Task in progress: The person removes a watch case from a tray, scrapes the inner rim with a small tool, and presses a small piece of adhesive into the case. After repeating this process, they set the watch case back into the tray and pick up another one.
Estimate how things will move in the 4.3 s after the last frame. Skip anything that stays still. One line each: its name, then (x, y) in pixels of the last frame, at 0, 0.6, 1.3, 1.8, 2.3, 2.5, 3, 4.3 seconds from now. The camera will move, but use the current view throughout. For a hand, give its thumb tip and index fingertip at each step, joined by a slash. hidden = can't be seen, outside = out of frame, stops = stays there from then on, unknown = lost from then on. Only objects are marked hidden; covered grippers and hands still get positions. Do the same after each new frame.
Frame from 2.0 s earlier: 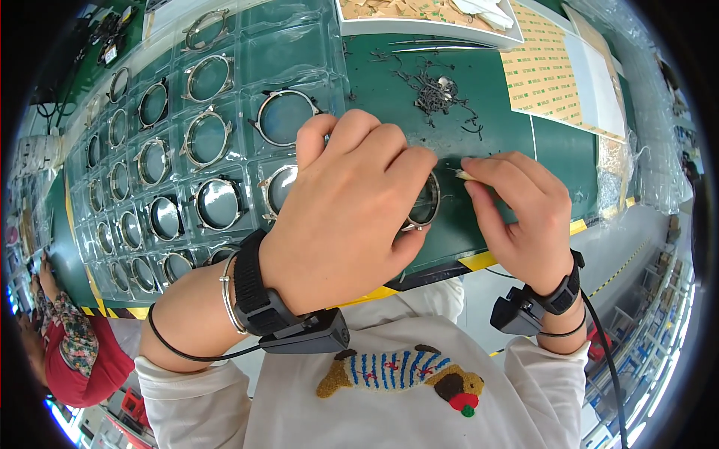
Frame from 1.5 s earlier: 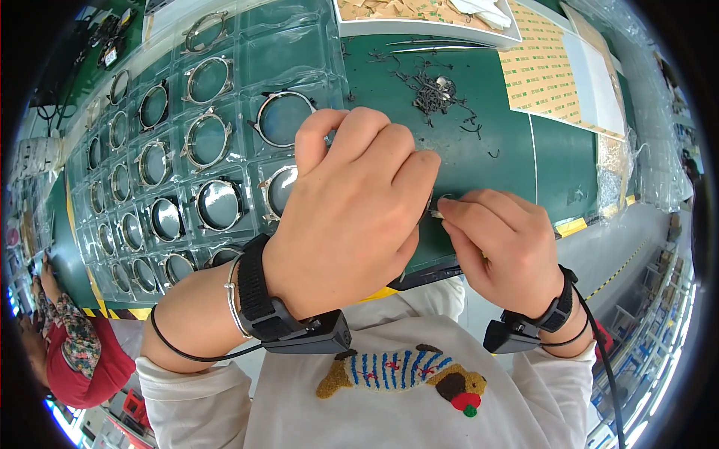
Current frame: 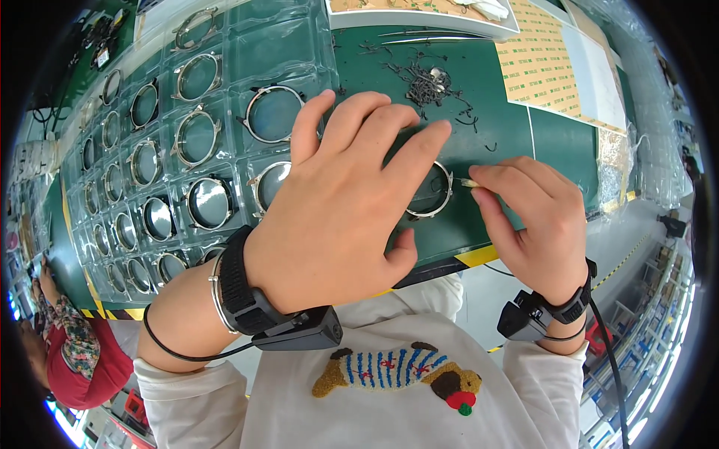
silver watch case: (426, 189) hidden hidden hidden hidden hidden hidden (404, 225)
small knife with yellow taped handle: (470, 183) (450, 189) hidden hidden hidden (460, 198) hidden hidden
left hand: (404, 224)/(435, 155) (387, 215)/(441, 154) (390, 220)/(439, 163) (394, 219)/(444, 162) (393, 221)/(441, 162) (394, 219)/(445, 161) (394, 217)/(444, 163) (378, 250)/(426, 193)
right hand: (482, 192)/(481, 181) (466, 203)/(461, 188) (456, 221)/(448, 209) (463, 209)/(458, 201) (453, 221)/(451, 214) (461, 214)/(459, 207) (460, 221)/(454, 214) (431, 231)/(426, 220)

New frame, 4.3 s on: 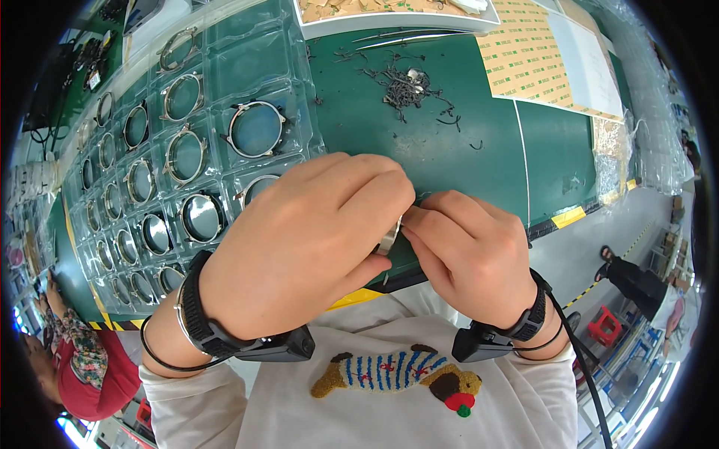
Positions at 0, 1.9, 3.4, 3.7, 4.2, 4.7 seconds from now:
silver watch case: (388, 231) (369, 226) hidden hidden (378, 186) (378, 186)
small knife with yellow taped handle: hidden (416, 199) hidden hidden (482, 210) (520, 130)
short black adhesive strip: hidden hidden hidden hidden (460, 195) (452, 110)
left hand: (366, 256)/(407, 199) (358, 228)/(399, 161) (376, 239)/(406, 185) (378, 245)/(416, 194) (356, 224)/(386, 154) (286, 145)/(291, 122)
right hand: (420, 234)/(413, 224) (392, 209)/(390, 189) (433, 235)/(432, 233) (430, 227)/(440, 227) (466, 213)/(467, 200) (481, 125)/(482, 109)

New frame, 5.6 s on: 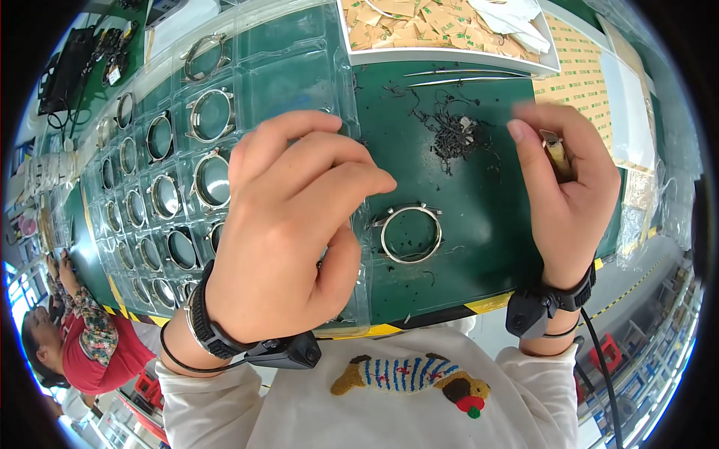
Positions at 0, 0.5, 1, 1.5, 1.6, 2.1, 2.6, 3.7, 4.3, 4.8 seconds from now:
silver watch case: (410, 233) (410, 233) (161, 128) (160, 133) (160, 134) stops
silver watch case: (204, 57) (204, 57) (204, 57) (204, 57) (208, 60) (374, 143) (419, 224) (418, 223) (410, 211) (410, 211)
small knife with yellow taped handle: (556, 154) (547, 152) (528, 164) (527, 159) (529, 155) (552, 146) (528, 202) (510, 227) (494, 183) (507, 195)
left hand: (317, 220)/(368, 183) (410, 260)/(432, 204) (148, 116)/(155, 108) (213, 94)/(204, 85) (199, 90)/(191, 82) (346, 193)/(342, 184) (369, 224)/(397, 188) (394, 251)/(406, 202) (386, 239)/(406, 173) (395, 252)/(420, 185)
right hand: (519, 126)/(521, 121) (515, 128)/(517, 117) (498, 144)/(501, 136) (498, 147)/(499, 137) (503, 146)/(502, 133) (532, 134)/(526, 110) (534, 213)/(527, 167) (472, 213)/(473, 204) (488, 163)/(481, 148) (507, 208)/(501, 179)

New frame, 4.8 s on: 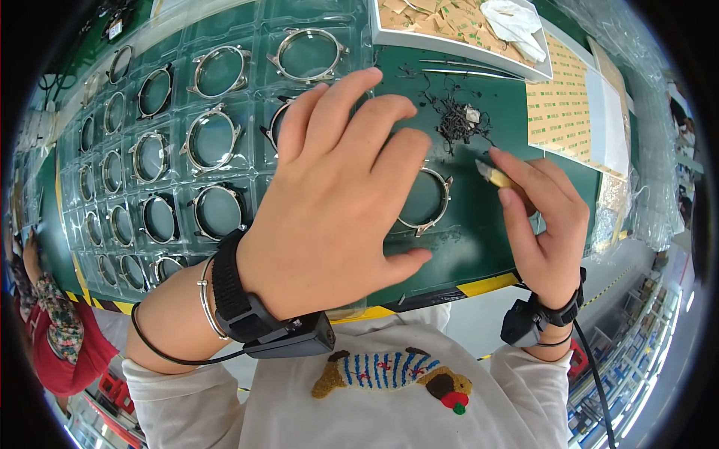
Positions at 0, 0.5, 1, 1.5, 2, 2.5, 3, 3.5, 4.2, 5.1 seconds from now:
silver watch case: (419, 199) (430, 201) (432, 203) (431, 204) (432, 204) (434, 200) (430, 201) (424, 194) (429, 197) (430, 192)
small knife with yellow taped handle: (501, 181) (437, 221) (434, 222) (436, 220) (436, 221) (428, 210) (426, 215) (421, 212) (439, 219) (518, 237)
left hand: (393, 230)/(427, 161) (388, 231)/(426, 173) (393, 228)/(429, 177) (394, 227)/(430, 175) (394, 228)/(432, 178) (392, 223)/(429, 176) (397, 231)/(436, 167) (392, 230)/(422, 171) (386, 228)/(446, 152) (394, 217)/(433, 157)
right hand: (500, 194)/(497, 165) (454, 226)/(445, 211) (450, 228)/(440, 212) (449, 223)/(443, 209) (452, 225)/(443, 209) (441, 219)/(437, 201) (444, 220)/(435, 206) (434, 220)/(430, 208) (424, 228)/(423, 205) (470, 229)/(470, 216)

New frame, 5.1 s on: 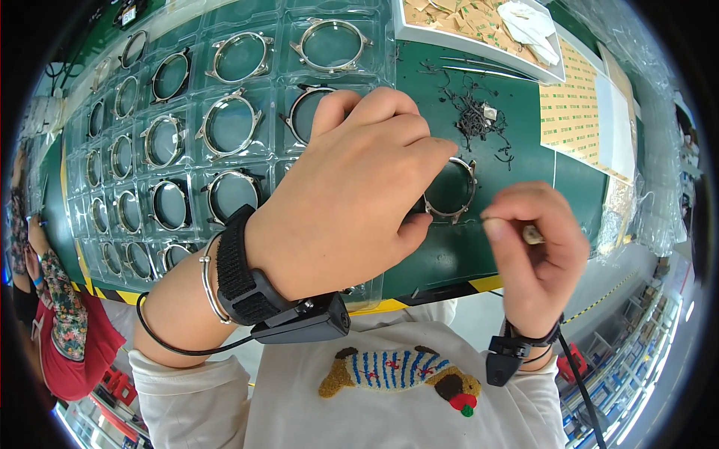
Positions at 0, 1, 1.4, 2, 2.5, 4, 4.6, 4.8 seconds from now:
small knife with yellow taped handle: (531, 235) (538, 180) (469, 207) (447, 219) (446, 220) (436, 201) (441, 218) (438, 219)
left hand: (411, 211)/(451, 154) (404, 223)/(447, 163) (414, 226)/(452, 160) (413, 231)/(448, 164) (409, 228)/(447, 166) (407, 223)/(442, 161) (405, 230)/(440, 172) (403, 230)/(438, 174)
right hand: (485, 226)/(487, 212) (506, 163)/(513, 132) (479, 220)/(468, 188) (464, 226)/(445, 202) (465, 226)/(445, 202) (449, 220)/(437, 186) (458, 224)/(445, 202) (456, 226)/(442, 202)

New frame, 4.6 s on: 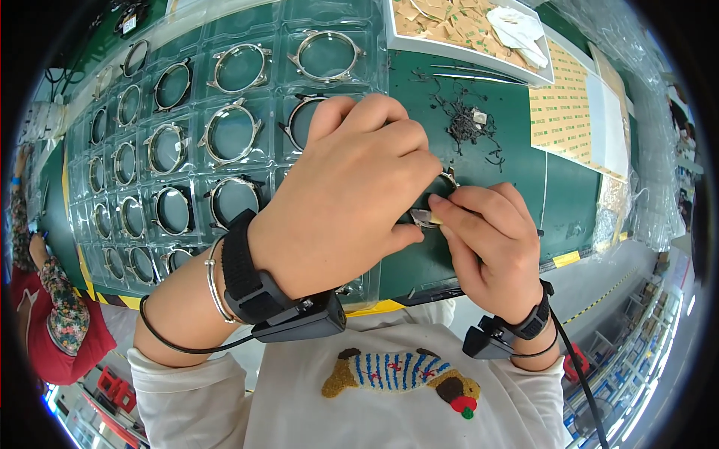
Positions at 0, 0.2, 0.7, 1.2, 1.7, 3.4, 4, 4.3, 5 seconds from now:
small knife with yellow taped handle: (433, 219) (430, 219) (422, 207) (422, 209) (424, 212) (467, 216) (589, 231) (628, 247) (524, 263)
long thin black adhesive strip: hidden hidden hidden hidden hidden hidden (509, 214) (526, 214) hidden
left hand: (398, 231)/(430, 174) (396, 231)/(428, 175) (397, 229)/(423, 175) (400, 226)/(415, 176) (400, 218)/(425, 161) unknown
right hand: (450, 224)/(436, 203) (448, 226)/(432, 203) (438, 223)/(428, 196) (437, 218)/(427, 197) (445, 218)/(432, 198) (449, 215)/(441, 203) (538, 230)/(534, 218) (578, 250)/(574, 231) (478, 272)/(475, 247)

